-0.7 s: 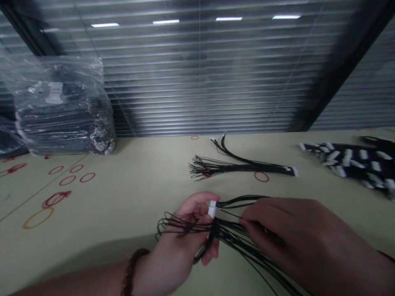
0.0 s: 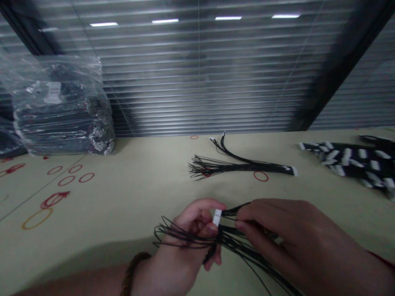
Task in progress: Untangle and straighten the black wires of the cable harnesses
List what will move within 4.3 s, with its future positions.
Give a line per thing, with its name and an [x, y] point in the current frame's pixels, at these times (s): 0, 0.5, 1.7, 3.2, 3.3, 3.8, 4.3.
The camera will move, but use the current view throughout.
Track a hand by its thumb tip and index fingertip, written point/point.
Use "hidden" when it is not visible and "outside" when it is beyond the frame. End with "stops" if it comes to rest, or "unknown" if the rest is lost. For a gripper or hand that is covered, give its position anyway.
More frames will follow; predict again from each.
looped black wire harness with white connector: [220, 234] [218, 227] [217, 229] [224, 238] [218, 233] [212, 221] [211, 222]
left hand: [220, 221]/[224, 214] [220, 213]/[219, 208] [221, 220]/[219, 208] [221, 227]/[225, 217] [220, 228]/[222, 214] [214, 215]/[213, 202] [214, 213]/[209, 199]
right hand: [245, 222]/[244, 238] [249, 225]/[249, 237] [268, 204]/[281, 219] [248, 228]/[245, 232] [260, 204]/[244, 190] [273, 201]/[266, 181] unknown

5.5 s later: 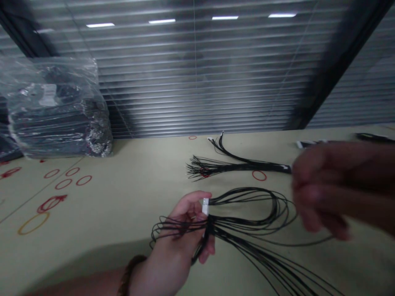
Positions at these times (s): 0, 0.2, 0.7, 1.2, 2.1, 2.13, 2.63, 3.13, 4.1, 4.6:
looped black wire harness with white connector: [210, 223] [213, 228] [218, 236] [219, 242] [209, 223] [210, 223] [209, 222] [210, 222] [217, 232] [212, 218]
left hand: [209, 217]/[211, 201] [213, 224]/[213, 206] [215, 225]/[217, 211] [218, 230]/[223, 219] [208, 216]/[206, 200] [209, 216]/[207, 201] [209, 219]/[206, 199] [208, 215]/[205, 196] [209, 220]/[215, 207] [210, 211]/[212, 202]
right hand: [273, 201]/[276, 213] [250, 217]/[244, 230] [248, 221]/[237, 233] [251, 253]/[239, 253] [238, 232]/[238, 247] [238, 232]/[238, 247] unknown

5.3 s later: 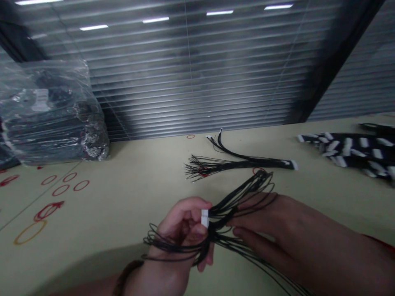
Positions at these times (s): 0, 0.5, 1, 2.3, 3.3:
looped black wire harness with white connector: [212, 233] [203, 218] [209, 227] [207, 224] [212, 234]
left hand: [206, 222]/[209, 208] [205, 213]/[202, 197] [206, 216]/[206, 205] [208, 217]/[204, 204] [207, 221]/[209, 207]
right hand: [241, 229]/[243, 246] [263, 211]/[245, 205] [248, 234]/[244, 250] [270, 223]/[274, 235] [245, 226]/[239, 240]

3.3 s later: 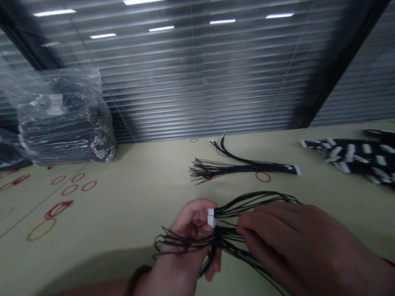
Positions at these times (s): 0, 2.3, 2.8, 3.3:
looped black wire harness with white connector: [218, 234] [209, 219] [213, 226] [218, 235]
left hand: [212, 221]/[215, 208] [208, 211]/[204, 199] [209, 214]/[209, 205] [209, 223]/[213, 210]

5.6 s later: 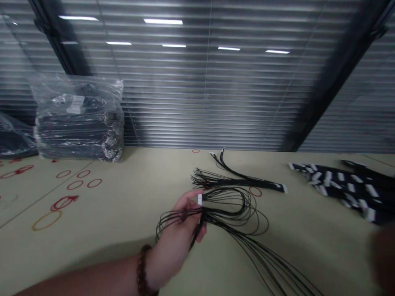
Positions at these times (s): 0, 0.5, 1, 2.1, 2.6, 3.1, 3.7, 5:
looped black wire harness with white connector: [206, 214] [214, 230] [217, 233] [219, 236] [217, 230] [216, 229] [224, 240] [213, 223]
left hand: [205, 209]/[205, 195] [214, 224]/[211, 209] [212, 221]/[215, 211] [217, 224]/[218, 213] [218, 227]/[215, 213] [218, 225]/[214, 212] [221, 230]/[223, 218] [212, 216]/[210, 203]

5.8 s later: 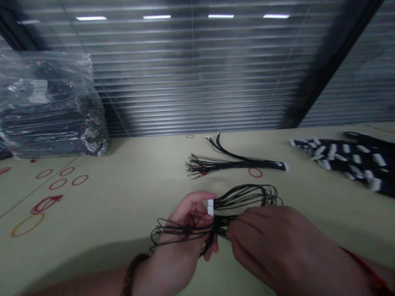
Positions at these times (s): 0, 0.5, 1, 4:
looped black wire harness with white connector: [217, 224] [214, 219] [215, 220] [210, 214]
left hand: [220, 218]/[214, 203] [216, 215]/[212, 199] [216, 214]/[210, 201] [212, 208]/[207, 196]
right hand: [243, 234]/[240, 252] [284, 196]/[285, 208] [263, 208]/[270, 229] unknown

